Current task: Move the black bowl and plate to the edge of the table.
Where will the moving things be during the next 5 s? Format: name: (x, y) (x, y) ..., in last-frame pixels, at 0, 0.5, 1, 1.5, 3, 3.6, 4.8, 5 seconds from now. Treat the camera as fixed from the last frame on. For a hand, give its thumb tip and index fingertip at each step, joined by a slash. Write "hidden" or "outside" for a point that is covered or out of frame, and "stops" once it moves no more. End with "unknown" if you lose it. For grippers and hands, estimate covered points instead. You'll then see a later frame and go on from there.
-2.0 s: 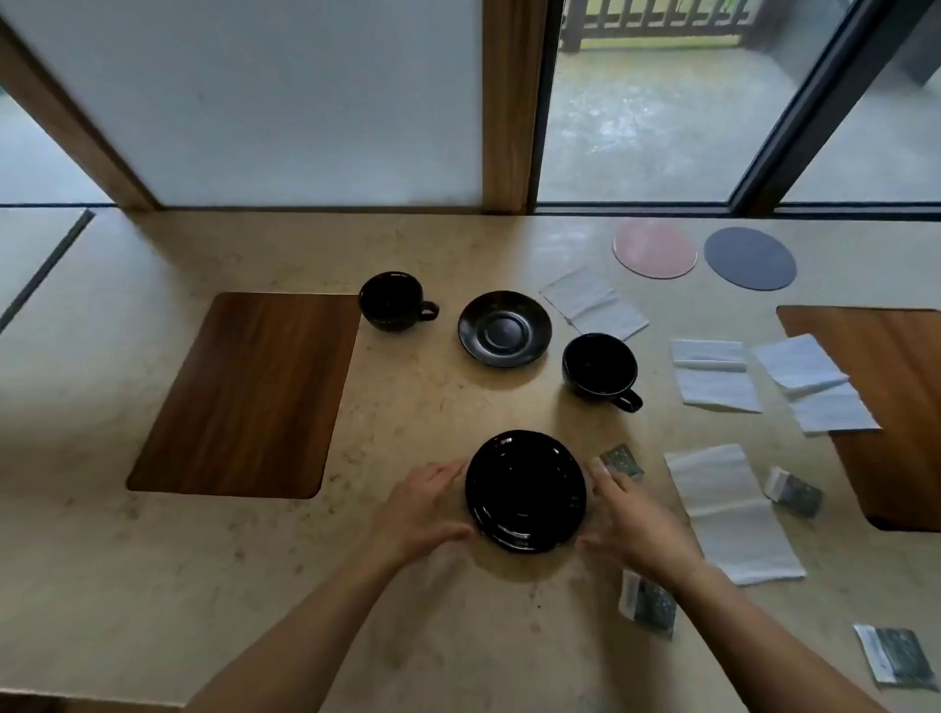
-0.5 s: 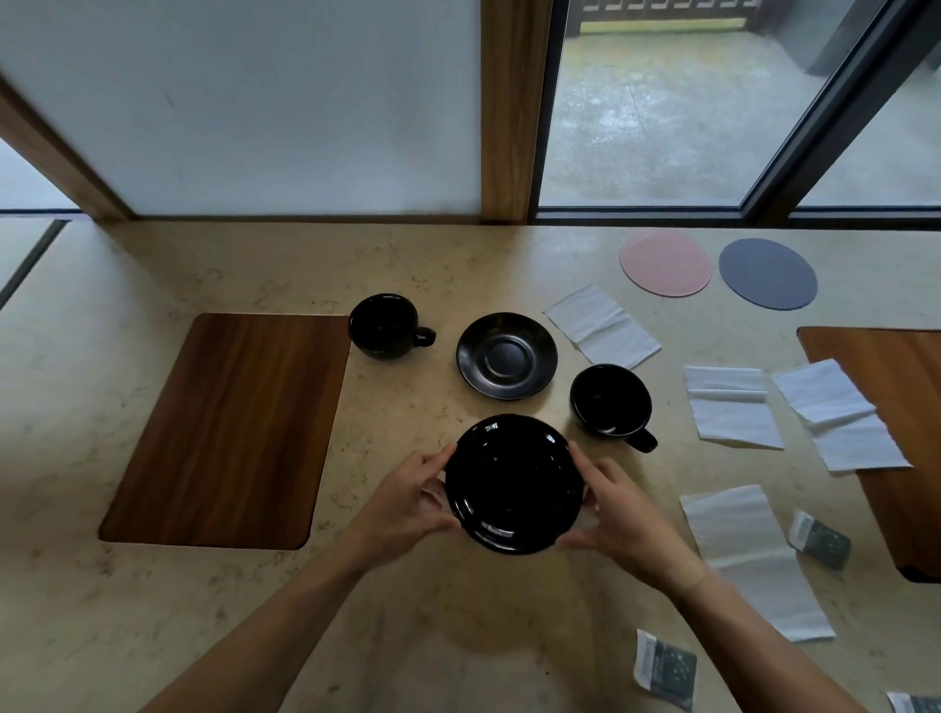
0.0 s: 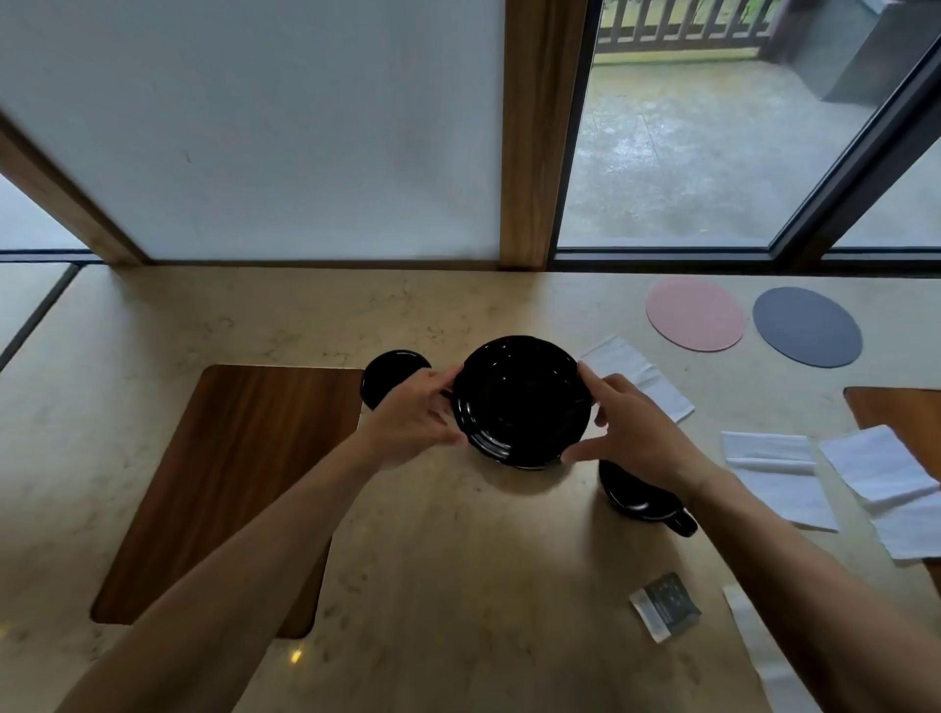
glossy black saucer: (520, 401) (509, 320) (503, 306) (505, 300) stops
matte black saucer: (528, 419) (528, 419) (528, 419) (528, 419) (528, 419) (529, 417) (601, 303) (598, 298)
left hand: (465, 443)/(465, 362) (461, 351)/(479, 296) (464, 335)/(477, 289) (467, 328)/(476, 281) (494, 452)/(494, 371) (498, 452)/(493, 369) (576, 337)/(568, 268) (575, 331)/(565, 266)
right hand: (562, 456)/(567, 354) (542, 361)/(547, 289) (530, 339)/(537, 281) (529, 330)/(539, 278) (554, 470)/(572, 384) (543, 470)/(570, 380) (620, 346)/(633, 275) (617, 340)/(629, 269)

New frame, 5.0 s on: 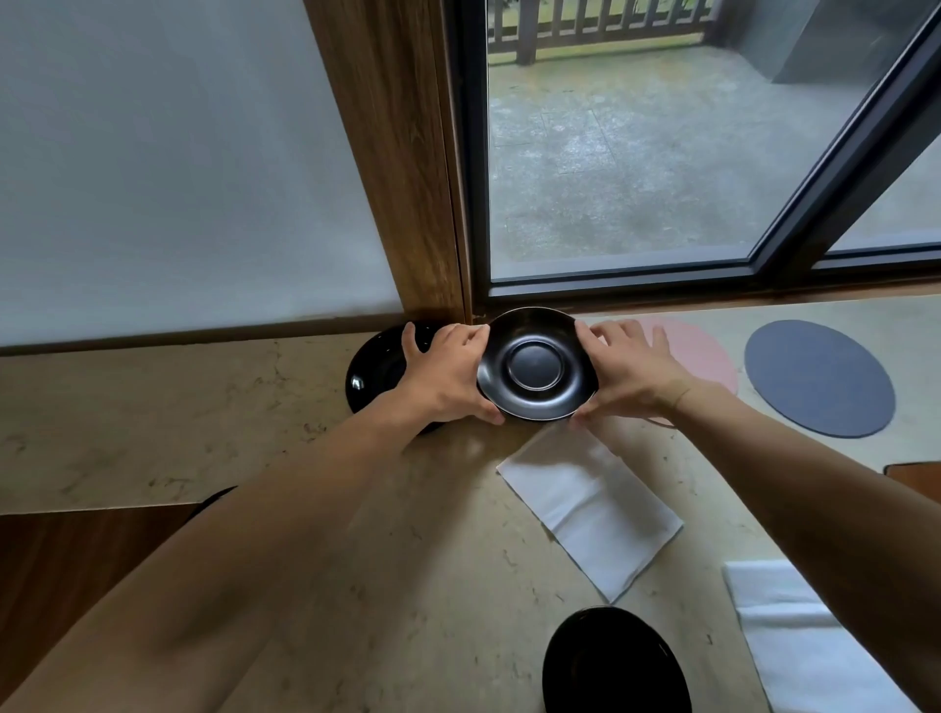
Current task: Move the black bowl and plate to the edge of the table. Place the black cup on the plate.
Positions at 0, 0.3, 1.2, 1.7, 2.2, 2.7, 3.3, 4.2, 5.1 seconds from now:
glossy black cup: (215, 498) (215, 498) (215, 498) (215, 498) (215, 498) (215, 498) (225, 549) (265, 494) (385, 363)
left hand: (507, 416)/(487, 320) (507, 417)/(490, 323) (498, 412)/(478, 318) (342, 540)/(332, 422) (141, 707)/(118, 576) (154, 657)/(135, 536) (193, 618)/(188, 496) (234, 567)/(237, 453) (373, 409)/(357, 329)
right hand: (564, 426)/(573, 318) (566, 428)/(571, 325) (564, 427)/(581, 321) (502, 524)/(526, 423) outside/(359, 584) (259, 665)/(292, 559) (285, 578)/(295, 521) (338, 503)/(331, 470) (441, 373)/(440, 351)

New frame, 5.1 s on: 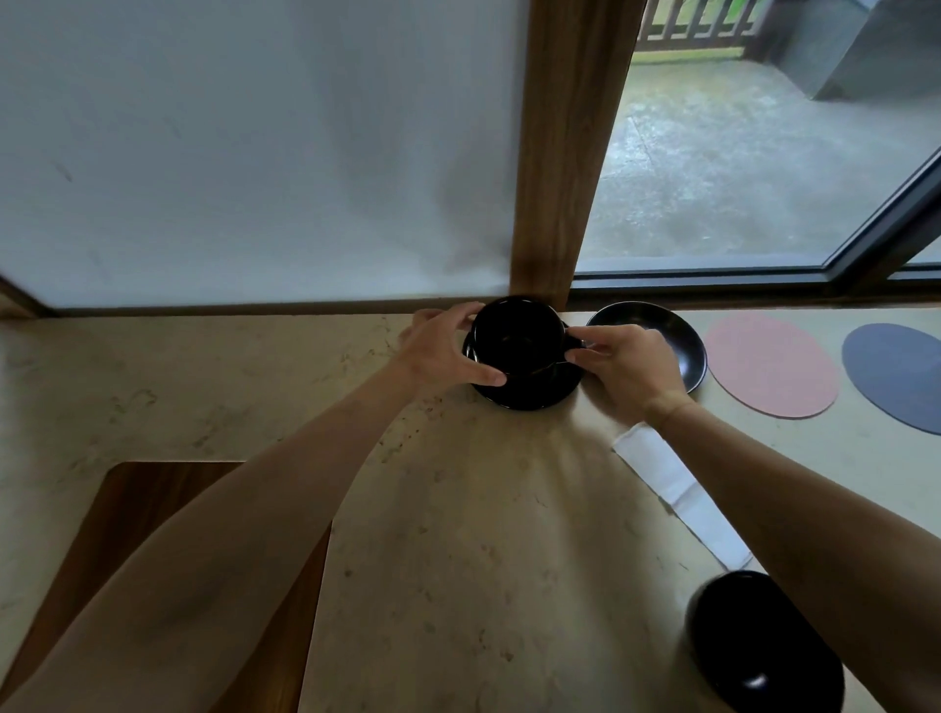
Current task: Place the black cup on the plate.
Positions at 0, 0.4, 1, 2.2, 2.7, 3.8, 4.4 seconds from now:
black cup with pale rim: (762, 647) (762, 647) (762, 647) (762, 647) (762, 647) (775, 658) (778, 604)
left hand: (515, 379)/(487, 305) (511, 374)/(486, 307) (515, 369)/(487, 303) (644, 646)/(608, 508) outside/(710, 585) (723, 705)/(706, 557) (746, 659)/(688, 517)
right hand: (571, 351)/(566, 331) (571, 347)/(566, 329) (575, 345)/(568, 324) (812, 643)/(812, 566) outside/(902, 658) (841, 699)/(814, 630) (818, 589)/(800, 558)

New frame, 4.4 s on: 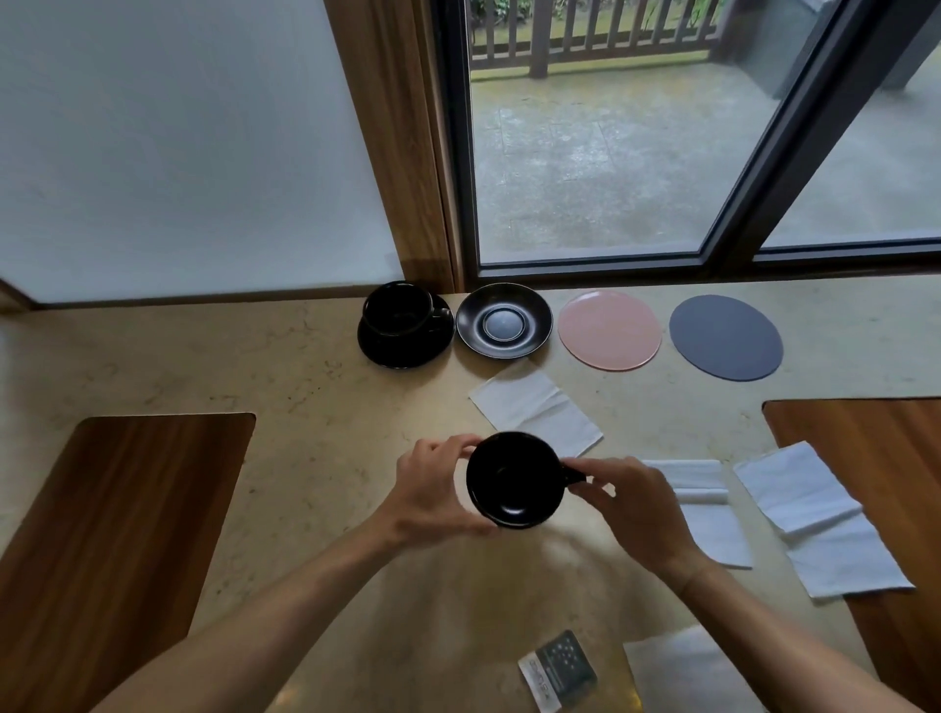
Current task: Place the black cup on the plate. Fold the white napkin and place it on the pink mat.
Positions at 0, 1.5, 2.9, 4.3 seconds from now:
black cup with pale rim: (515, 479) (504, 304) stops
left hand: (498, 521)/(484, 433) (495, 328)/(485, 289) (514, 536)/(494, 487) outside
right hand: (571, 480)/(556, 457) (546, 307)/(534, 293) (645, 527)/(637, 487) outside

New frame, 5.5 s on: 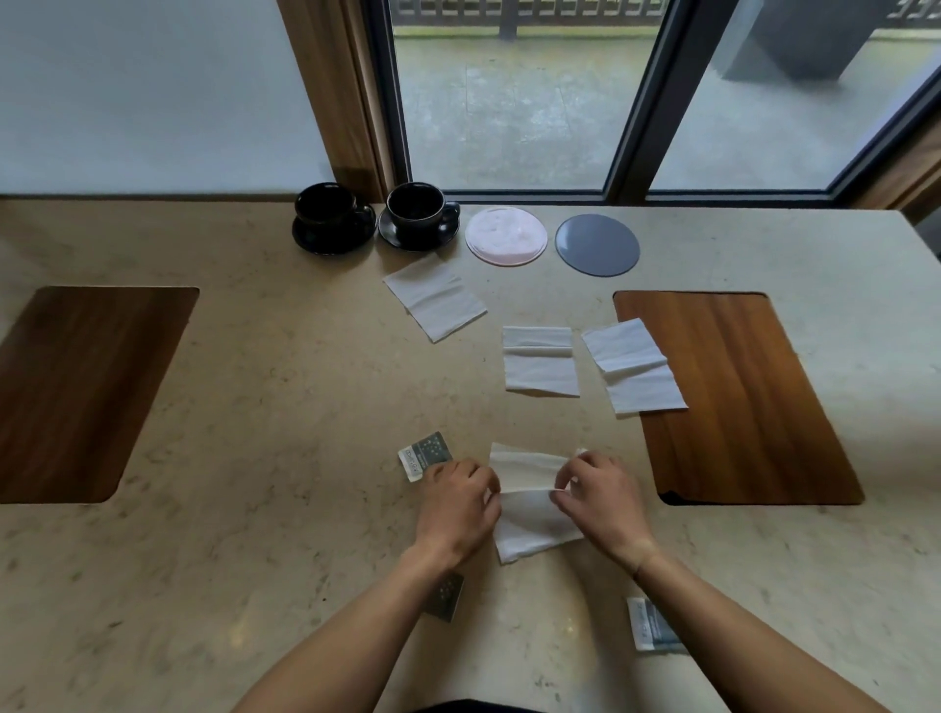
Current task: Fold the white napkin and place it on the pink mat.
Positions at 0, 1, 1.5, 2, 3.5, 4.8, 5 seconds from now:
large white napkin: (532, 501) (292, 579) (288, 596) (290, 587) hidden hidden hidden
left hand: (499, 487)/(497, 485) (268, 545)/(267, 544) (270, 551)/(265, 550) (277, 538)/(280, 523) (507, 361)/(505, 348) (506, 357)/(508, 356) (502, 365)/(505, 363)
right hand: (548, 492)/(557, 487) (328, 586)/(335, 565) (330, 571)/(339, 559) (329, 563)/(343, 541) (561, 365)/(568, 350) (563, 360)/(560, 358) (562, 368)/(561, 363)

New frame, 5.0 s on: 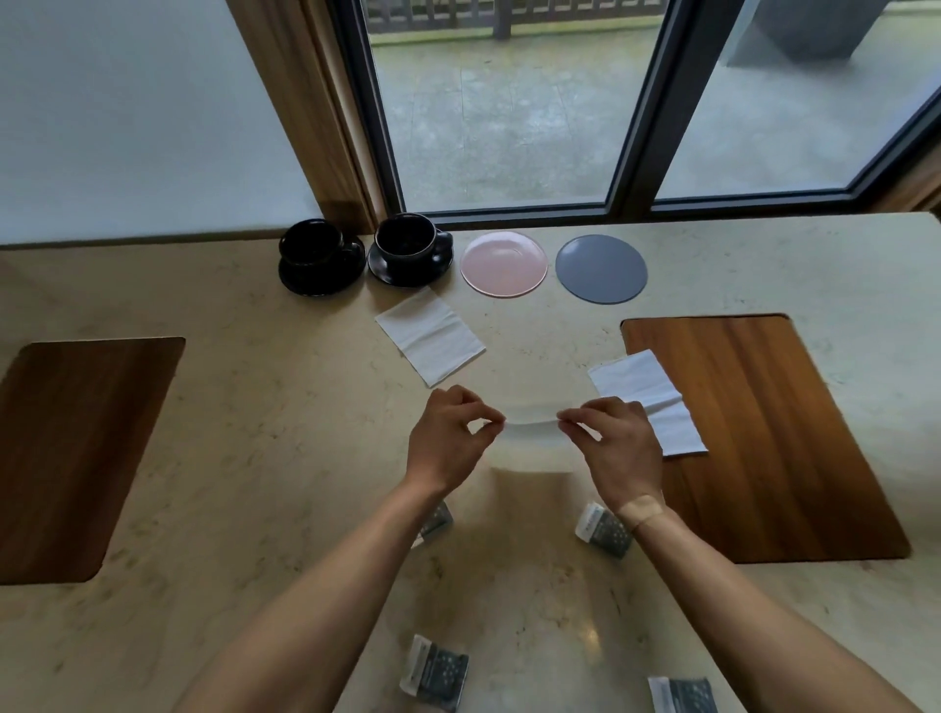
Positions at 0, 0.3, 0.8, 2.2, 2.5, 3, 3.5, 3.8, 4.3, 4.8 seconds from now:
creased white napkin: (531, 429) (513, 450) (447, 510) (268, 699) (271, 690) (275, 683) (270, 686) (282, 670) stops
left hand: (501, 422)/(503, 420) (480, 431)/(485, 431) (415, 488)/(414, 480) (239, 657)/(243, 656) (245, 647)/(247, 643) (249, 643)/(247, 627) (250, 630)/(246, 604) (286, 599)/(289, 578) (421, 530)/(416, 510) (551, 470)/(538, 441)
right hand: (566, 422)/(565, 415) (545, 436)/(545, 431) (483, 491)/(486, 487) (317, 662)/(322, 654) (322, 659)/(326, 651) (326, 645)/(334, 636) (326, 641)/(347, 615) (351, 619)/(370, 596) (505, 546)/(520, 526) (635, 474)/(644, 452)

